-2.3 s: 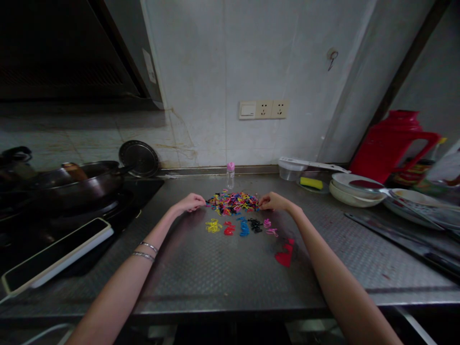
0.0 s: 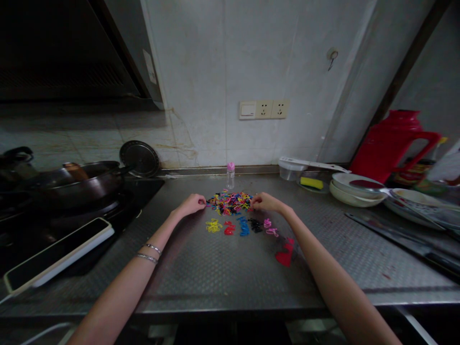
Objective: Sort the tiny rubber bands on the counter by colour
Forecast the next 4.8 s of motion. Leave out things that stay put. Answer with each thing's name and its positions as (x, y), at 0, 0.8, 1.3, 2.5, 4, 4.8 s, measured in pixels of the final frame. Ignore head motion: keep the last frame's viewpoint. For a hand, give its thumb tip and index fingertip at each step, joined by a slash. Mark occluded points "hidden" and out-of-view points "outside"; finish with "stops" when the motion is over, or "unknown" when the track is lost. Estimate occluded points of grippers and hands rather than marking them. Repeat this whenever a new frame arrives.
pink rubber band: (206, 203) (242, 206) (274, 229) hidden hidden hidden
black rubber band: hidden hidden hidden hidden (213, 201) (255, 225)
left hand: (205, 206)/(207, 206) (242, 209)/(243, 212) (272, 230)/(272, 230) (210, 199)/(211, 200) (212, 203)/(212, 204) (253, 226)/(254, 226)
right hand: (254, 207)/(252, 210) (264, 201)/(261, 202) (267, 206)/(262, 205) (261, 210)/(257, 213) (261, 204)/(258, 206) (262, 202)/(257, 202)

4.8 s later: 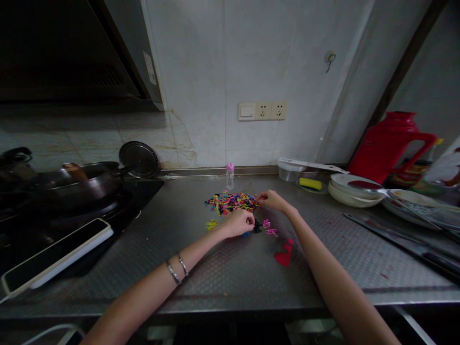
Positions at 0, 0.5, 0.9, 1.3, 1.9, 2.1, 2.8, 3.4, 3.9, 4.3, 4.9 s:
red rubber band: hidden hidden hidden (221, 202) (227, 212) (224, 210) (227, 219) hidden hidden hidden hidden
left hand: (252, 226)/(254, 227) (242, 211)/(242, 214) (223, 200)/(224, 201) (222, 204)/(222, 204) (224, 212)/(226, 213) (223, 211)/(226, 212) (226, 218)/(227, 219) (227, 218)/(229, 218) (223, 204)/(222, 205) (222, 204)/(222, 205) (221, 211)/(221, 212)
right hand: (261, 202)/(257, 202) (261, 206)/(257, 204) (261, 206)/(257, 204) (249, 207)/(244, 207) (237, 215)/(230, 215) (245, 206)/(241, 206) (259, 204)/(254, 202) (260, 207)/(258, 209) (262, 211)/(259, 213) (262, 209)/(260, 212) (258, 209)/(255, 211)

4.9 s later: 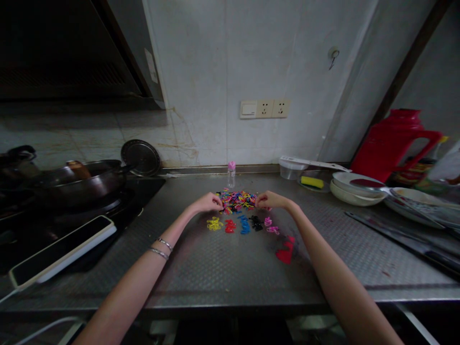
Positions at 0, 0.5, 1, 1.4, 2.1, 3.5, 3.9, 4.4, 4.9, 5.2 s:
yellow rubber band: hidden hidden hidden hidden (255, 196) (234, 209) (216, 224) hidden hidden hidden
left hand: (222, 209)/(222, 209) (220, 210)/(220, 212) (222, 204)/(222, 205) (229, 204)/(228, 205) (244, 212)/(244, 214) (218, 197)/(218, 200) (216, 200)/(216, 201) (219, 209)/(222, 209) stops
right hand: (259, 207)/(257, 209) (259, 206)/(257, 208) (258, 203)/(256, 206) (237, 211)/(231, 196) (255, 199)/(252, 198) (237, 209)/(236, 210) (219, 225)/(215, 225) (250, 197)/(246, 197) (255, 199)/(252, 200) (255, 202)/(253, 203)

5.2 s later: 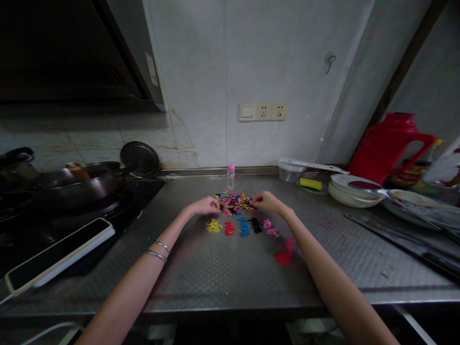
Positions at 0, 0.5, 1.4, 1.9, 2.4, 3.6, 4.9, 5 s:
yellow rubber band: (219, 211) (217, 220) hidden hidden hidden hidden hidden hidden
yellow rubber band: hidden hidden (247, 198) (212, 227) hidden hidden hidden hidden
black rubber band: hidden hidden hidden hidden (213, 206) (250, 211) hidden hidden
left hand: (218, 213)/(219, 214) (217, 219)/(216, 221) (216, 200)/(215, 204) (214, 204)/(214, 205) (213, 208)/(214, 208) (249, 211)/(249, 213) (243, 218)/(244, 220) (242, 221)/(244, 223)
right hand: (254, 204)/(252, 205) (254, 208)/(253, 210) (247, 202)/(247, 203) (217, 229)/(212, 229) (241, 199)/(238, 199) (257, 209)/(254, 211) stops

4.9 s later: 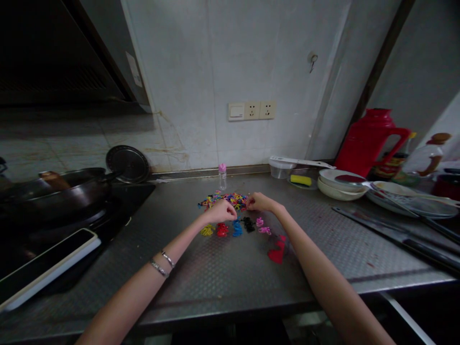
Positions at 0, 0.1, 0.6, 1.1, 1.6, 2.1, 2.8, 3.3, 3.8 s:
blue rubber band: hidden hidden hidden hidden hidden (232, 212) (233, 215) (237, 222) hidden
left hand: (235, 218)/(237, 220) (234, 221)/(237, 223) (226, 212)/(228, 213) (228, 217)/(229, 217) (230, 216)/(232, 215) (232, 214)/(233, 214) (231, 214)/(233, 216) (235, 220)/(237, 222) (223, 201)/(224, 204)
right hand: (251, 208)/(247, 210) (251, 208)/(247, 210) (249, 209)/(246, 209) (250, 207)/(247, 209) (250, 208)/(247, 209) (250, 208)/(247, 210) (250, 208)/(247, 209) (247, 209)/(243, 212) (241, 214)/(240, 217)

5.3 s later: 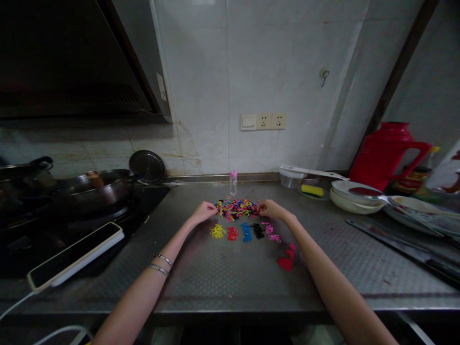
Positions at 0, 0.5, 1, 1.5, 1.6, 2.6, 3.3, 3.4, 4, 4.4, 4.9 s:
red rubber band: hidden hidden (258, 207) (239, 214) (232, 221) hidden hidden hidden hidden hidden hidden
pink rubber band: hidden hidden hidden hidden hidden (223, 214) (229, 212) (239, 215) (271, 230) (270, 231) hidden
left hand: (217, 211)/(217, 214) (219, 210)/(219, 214) (218, 212)/(219, 214) (221, 215)/(222, 216) (223, 218)/(225, 218) (221, 217)/(222, 218) (230, 214)/(229, 216) (239, 216)/(239, 218) (269, 228)/(270, 228) (268, 227)/(271, 229) (260, 218)/(264, 218)
right hand: (262, 213)/(258, 213) (261, 215)/(257, 216) (261, 210)/(256, 208) (243, 215)/(238, 213) (237, 223)/(230, 221) (262, 205)/(257, 204) (262, 206)/(257, 204) (262, 206)/(257, 204) (265, 205)/(260, 203) stops

